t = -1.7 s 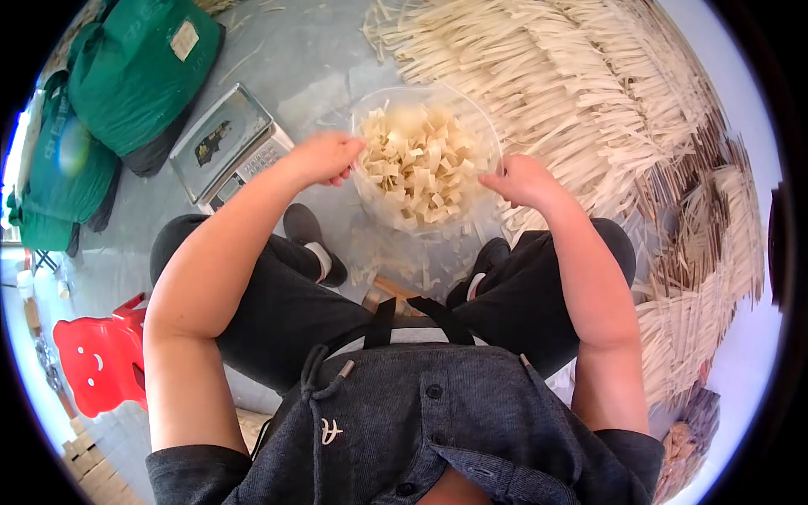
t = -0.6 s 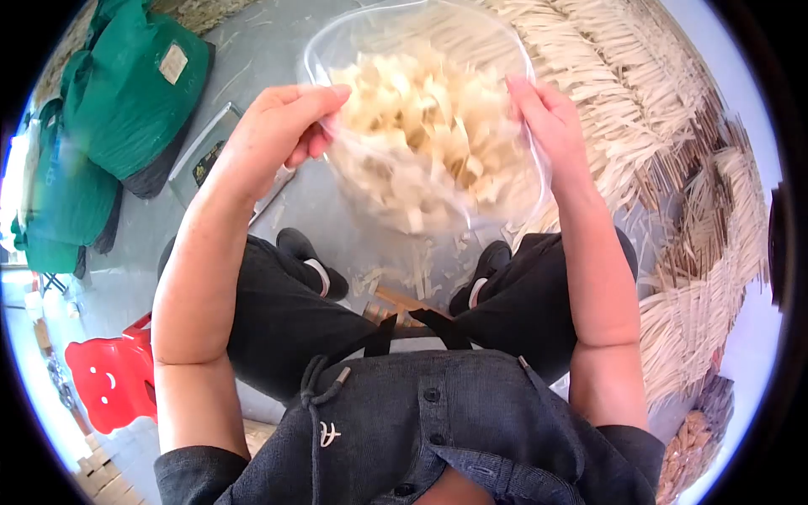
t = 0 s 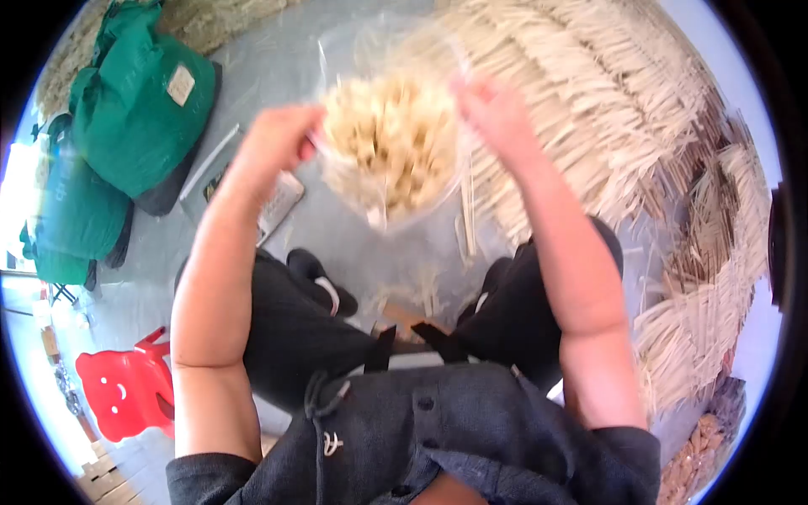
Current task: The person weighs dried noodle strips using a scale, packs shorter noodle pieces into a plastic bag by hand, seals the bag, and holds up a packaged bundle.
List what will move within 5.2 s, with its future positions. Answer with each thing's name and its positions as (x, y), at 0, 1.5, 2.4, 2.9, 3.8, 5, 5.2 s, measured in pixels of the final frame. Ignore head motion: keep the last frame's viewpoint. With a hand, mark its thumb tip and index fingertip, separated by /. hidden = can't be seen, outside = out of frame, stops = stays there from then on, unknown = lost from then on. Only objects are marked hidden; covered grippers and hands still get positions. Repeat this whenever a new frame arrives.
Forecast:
clear zip bag of dried noodles: (389, 136) (384, 166) (365, 168) (375, 159) (386, 174) (379, 161) (386, 178)
left hand: (323, 124)/(319, 150) (335, 156)/(320, 182) (334, 167)/(322, 192) (342, 156)/(334, 177) (343, 141)/(333, 160) (300, 119)/(304, 150) (330, 166)/(312, 185)
right hand: (448, 94)/(458, 121) (424, 113)/(437, 126) (405, 116)/(418, 130) (418, 106)/(430, 115) (429, 137)/(446, 149) (437, 86)/(451, 114) (435, 134)/(450, 145)

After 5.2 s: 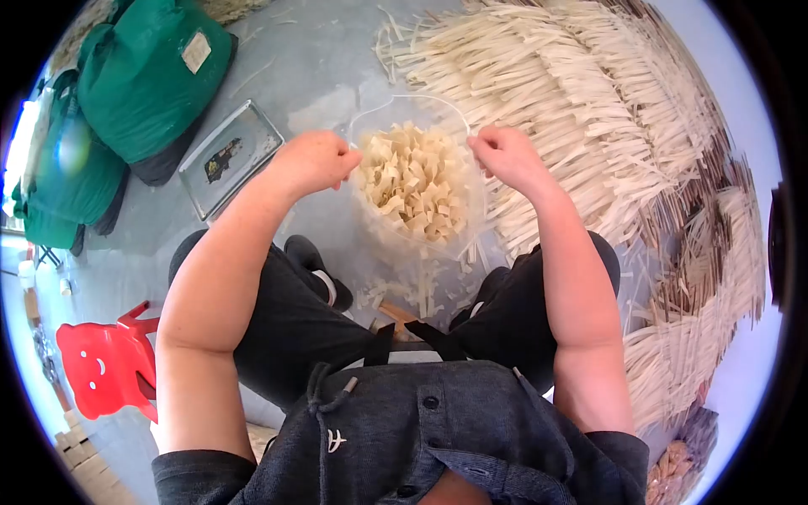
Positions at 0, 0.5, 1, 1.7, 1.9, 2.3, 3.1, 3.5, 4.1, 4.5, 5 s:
clear zip bag of dried noodles: (414, 181) (408, 179) (407, 176) (415, 184) (407, 188) (407, 189) (404, 193) (408, 185) (405, 180) (410, 191) (442, 288)
left hand: (359, 161)/(336, 178) (422, 265)/(423, 253) (421, 262)/(433, 254) (414, 223)/(408, 213) (363, 157)/(339, 162) (352, 154)/(344, 174) (360, 155)/(348, 175) (363, 157)/(347, 178) (362, 148)/(350, 175) (372, 171)/(353, 197) (433, 261)/(407, 285)
right hand: (468, 144)/(480, 157) (462, 192)/(466, 190) (463, 192)/(459, 195) (419, 150)/(428, 152) (398, 155)/(406, 155) (407, 152)/(405, 147) (407, 151)/(409, 142) (446, 128)/(464, 132) (457, 146)/(469, 161) (454, 159)/(465, 170) (459, 288)/(468, 295)

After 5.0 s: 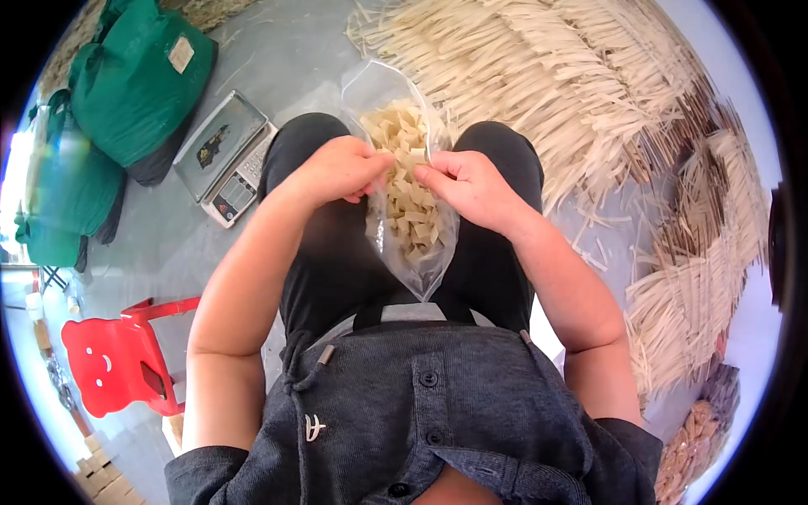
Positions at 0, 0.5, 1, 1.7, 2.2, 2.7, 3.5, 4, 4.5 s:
left hand: (394, 160)/(374, 189) (393, 133)/(382, 153) (394, 139)/(379, 163) (411, 196)/(379, 228) (413, 218)/(403, 239) (410, 217)/(396, 241) (390, 240)/(378, 262) (397, 278)/(384, 294) (431, 299)/(400, 297)
right hand: (420, 175)/(434, 190) (418, 152)/(433, 162) (418, 179)/(436, 189) (414, 304)/(444, 299) (422, 297)/(436, 297) (418, 286)/(432, 288) (412, 270)/(425, 271) (409, 259)/(426, 263) (403, 247)/(427, 254)

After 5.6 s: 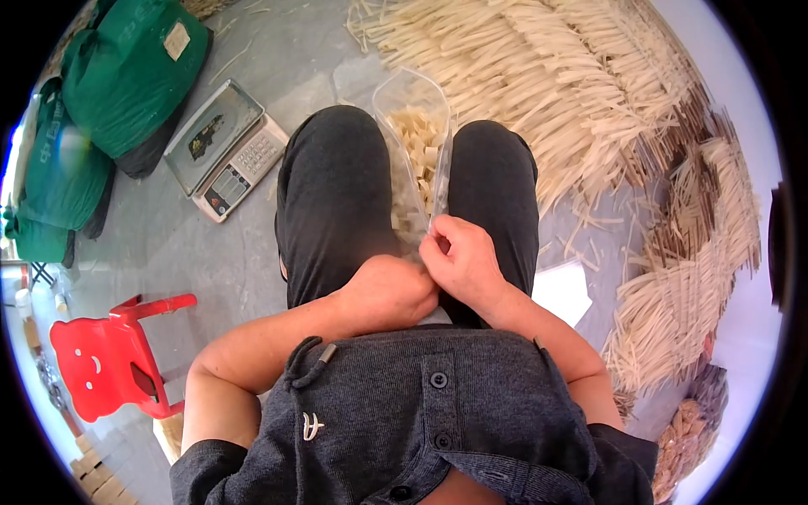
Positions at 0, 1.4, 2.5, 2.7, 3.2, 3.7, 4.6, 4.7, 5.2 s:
clear zip bag of dried noodles: (418, 162) (421, 168) (427, 165) (425, 165) (428, 165) (428, 176) (427, 170) (427, 169) (432, 166)
left hand: (426, 299)/(414, 294) (408, 250)/(420, 237) (423, 229)/(427, 222) (408, 231)/(419, 227) (404, 210)/(422, 208) (407, 172)/(423, 170) (401, 123)/(421, 118) (396, 110)/(418, 105) (434, 175)/(407, 177)
right hand: (429, 240)/(439, 244) (432, 276)/(443, 274) (444, 264)/(451, 263) (443, 268)/(448, 264) (444, 262)/(453, 261) (444, 268)/(457, 269) (443, 271)/(453, 272) stops

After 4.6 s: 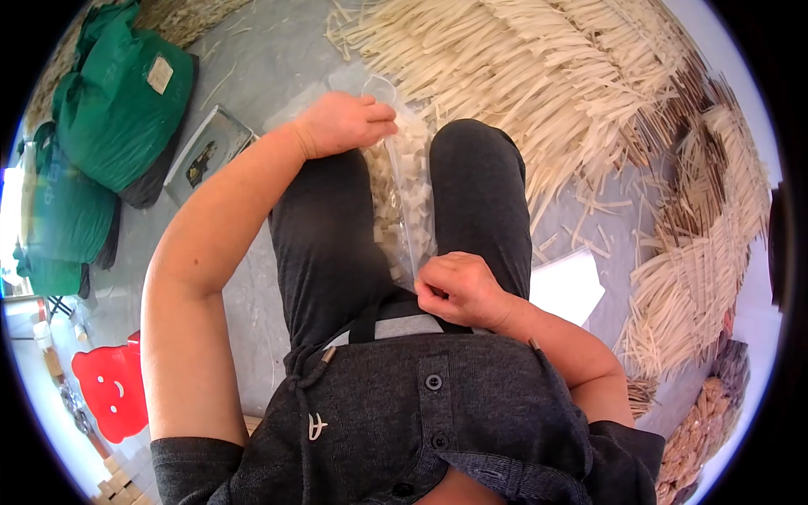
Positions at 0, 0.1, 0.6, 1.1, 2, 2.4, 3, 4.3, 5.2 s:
clear zip bag of dried noodles: (399, 184) (399, 183) (403, 179) (403, 185) (401, 181) (403, 180) (392, 181) (368, 151) (372, 159)
left hand: (371, 137)/(391, 129) (365, 124)/(386, 115) (407, 188)/(382, 192) (392, 165)/(386, 167) (375, 104)/(370, 106) (349, 58)/(343, 65) (345, 75)/(344, 79) (366, 136)/(367, 127) (365, 134)/(361, 131)
right hand: (424, 286)/(433, 287) (423, 288)/(433, 288) (423, 290)/(433, 288) (422, 291)/(432, 289) (424, 294)/(436, 290) (425, 295)/(437, 292) (435, 273)/(448, 271) (385, 129)/(386, 123) (497, 138)/(497, 133)

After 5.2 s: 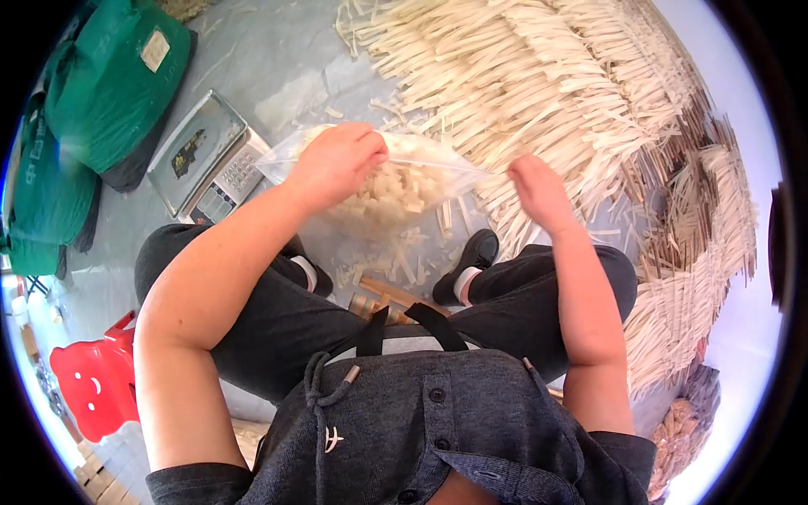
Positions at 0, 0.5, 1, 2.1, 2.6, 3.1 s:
clear zip bag of dried noodles: (385, 184) (376, 186) (372, 186) (358, 173) (84, 376) (156, 443)
left hand: (383, 159)/(379, 155) (388, 159)/(385, 152) (335, 162)/(335, 154) (281, 133)/(281, 141) unknown
right hand: (515, 175)/(516, 170) (410, 159)/(417, 153) (413, 160)/(420, 156) (441, 152)/(442, 170) outside (65, 395)/(32, 338)

